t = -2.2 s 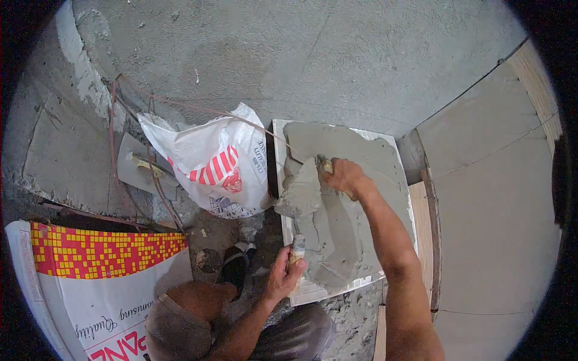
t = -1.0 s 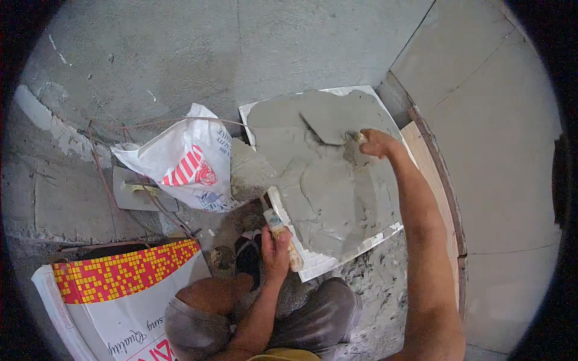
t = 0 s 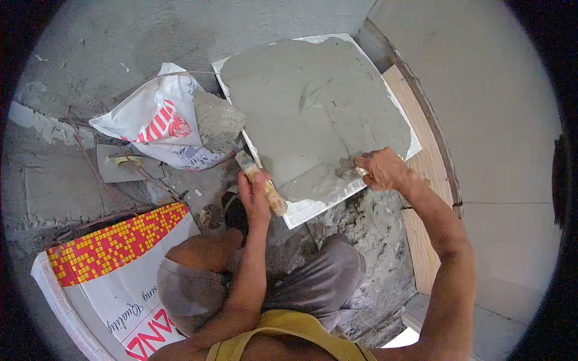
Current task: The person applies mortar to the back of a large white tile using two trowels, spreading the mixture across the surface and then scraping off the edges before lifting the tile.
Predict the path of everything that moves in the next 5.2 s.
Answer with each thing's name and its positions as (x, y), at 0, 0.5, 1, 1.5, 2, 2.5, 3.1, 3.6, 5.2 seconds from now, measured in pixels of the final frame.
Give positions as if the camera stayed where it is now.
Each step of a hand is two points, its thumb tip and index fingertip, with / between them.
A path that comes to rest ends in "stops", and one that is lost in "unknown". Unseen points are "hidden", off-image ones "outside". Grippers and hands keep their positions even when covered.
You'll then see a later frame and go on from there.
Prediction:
trowel with cream-white handle: (348, 171) (387, 175) (367, 195) (391, 166) (335, 190) (363, 138) (348, 116) (390, 176) (387, 278)
trowel with wooden handle and blue band: (238, 153) (238, 152) (238, 151) (231, 153) (235, 151) (234, 149) (242, 152) (242, 150) (255, 142)
left hand: (256, 175)/(258, 171) (255, 174)/(257, 170) (253, 171)/(254, 168) (251, 173)/(253, 171) (236, 167)/(237, 163) (243, 166)/(245, 162) (258, 174)/(257, 170) (257, 171)/(257, 170) (258, 166)/(256, 165)
right hand: (370, 176)/(363, 164) (401, 192)/(402, 181) (380, 205)/(378, 197) (395, 180)/(403, 178) (334, 213)/(337, 190) (367, 160)/(368, 151) (352, 128)/(358, 120) (392, 193)/(401, 186) (384, 284)/(381, 287)

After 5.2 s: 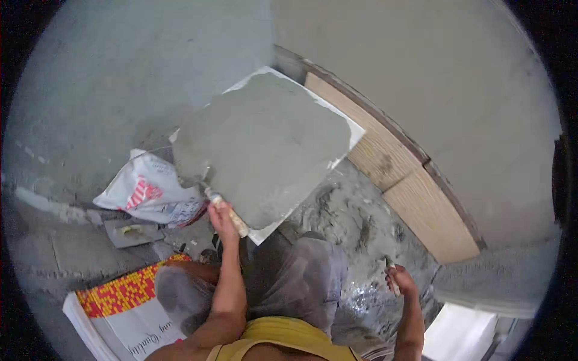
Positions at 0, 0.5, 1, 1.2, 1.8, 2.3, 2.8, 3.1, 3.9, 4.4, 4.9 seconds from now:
trowel with cream-white handle: (387, 262) (308, 139) (282, 121) (280, 119) (319, 130) (270, 137) (337, 140) (281, 125) (383, 258) (367, 280) (367, 280)
left hand: (215, 206)/(215, 205) (223, 205)/(223, 204) (220, 208)/(221, 208) (224, 209)/(222, 206) (220, 209)/(220, 208) (219, 208)/(221, 208) (220, 206)/(222, 205) (224, 206)/(224, 206) (220, 204)/(223, 202) (216, 200)/(219, 194) (220, 202)/(222, 196)
right hand: (387, 269)/(386, 272) (318, 150)/(325, 148) (285, 124)/(298, 127) (283, 119)/(296, 124) (313, 133)/(326, 144) (266, 143)/(272, 153) (331, 142)/(337, 149) (280, 120)/(280, 131) (381, 268)/(384, 275) (370, 258)/(374, 259) (225, 223)/(232, 209)

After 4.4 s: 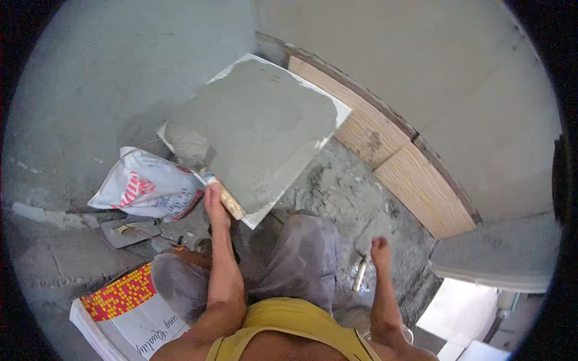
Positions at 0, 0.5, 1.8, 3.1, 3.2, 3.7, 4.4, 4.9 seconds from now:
trowel with wooden handle and blue band: (202, 172) (208, 174) (313, 200) (301, 203) stops
left hand: (213, 186)/(215, 180) (216, 188)/(219, 182) (202, 149)/(215, 147) (178, 172)/(188, 182) (185, 168)/(186, 182) (157, 201)/(158, 199) (143, 189)/(148, 200) (154, 216)/(159, 212)
right hand: (368, 239)/(372, 240) (223, 209)/(229, 194) (300, 191)/(303, 192) (374, 239)/(370, 240) (379, 239)/(374, 239) (324, 273)/(321, 267) (297, 271)/(291, 266) (342, 257)/(336, 254)

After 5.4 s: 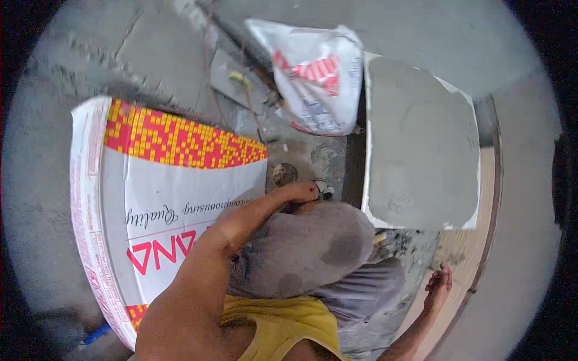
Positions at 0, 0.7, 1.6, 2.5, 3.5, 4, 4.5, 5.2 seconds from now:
large white tile coated with mortar: (420, 149) (420, 149) (413, 146) (417, 145) (424, 171) (447, 200) (452, 205) (472, 205)
left hand: (318, 195)/(315, 195) (346, 163)/(352, 165) (355, 91)/(366, 94) (356, 56)/(370, 63) (369, 57)/(383, 64) (408, 74)/(419, 82) (422, 83)/(431, 90) (471, 72)/(466, 64)
right hand: (446, 269)/(442, 266) (450, 241)/(443, 241) (459, 230)/(457, 221) (446, 234)/(446, 219) (437, 273)/(441, 261) (448, 295)/(452, 282) (453, 296)/(454, 281) (447, 311)/(450, 294)

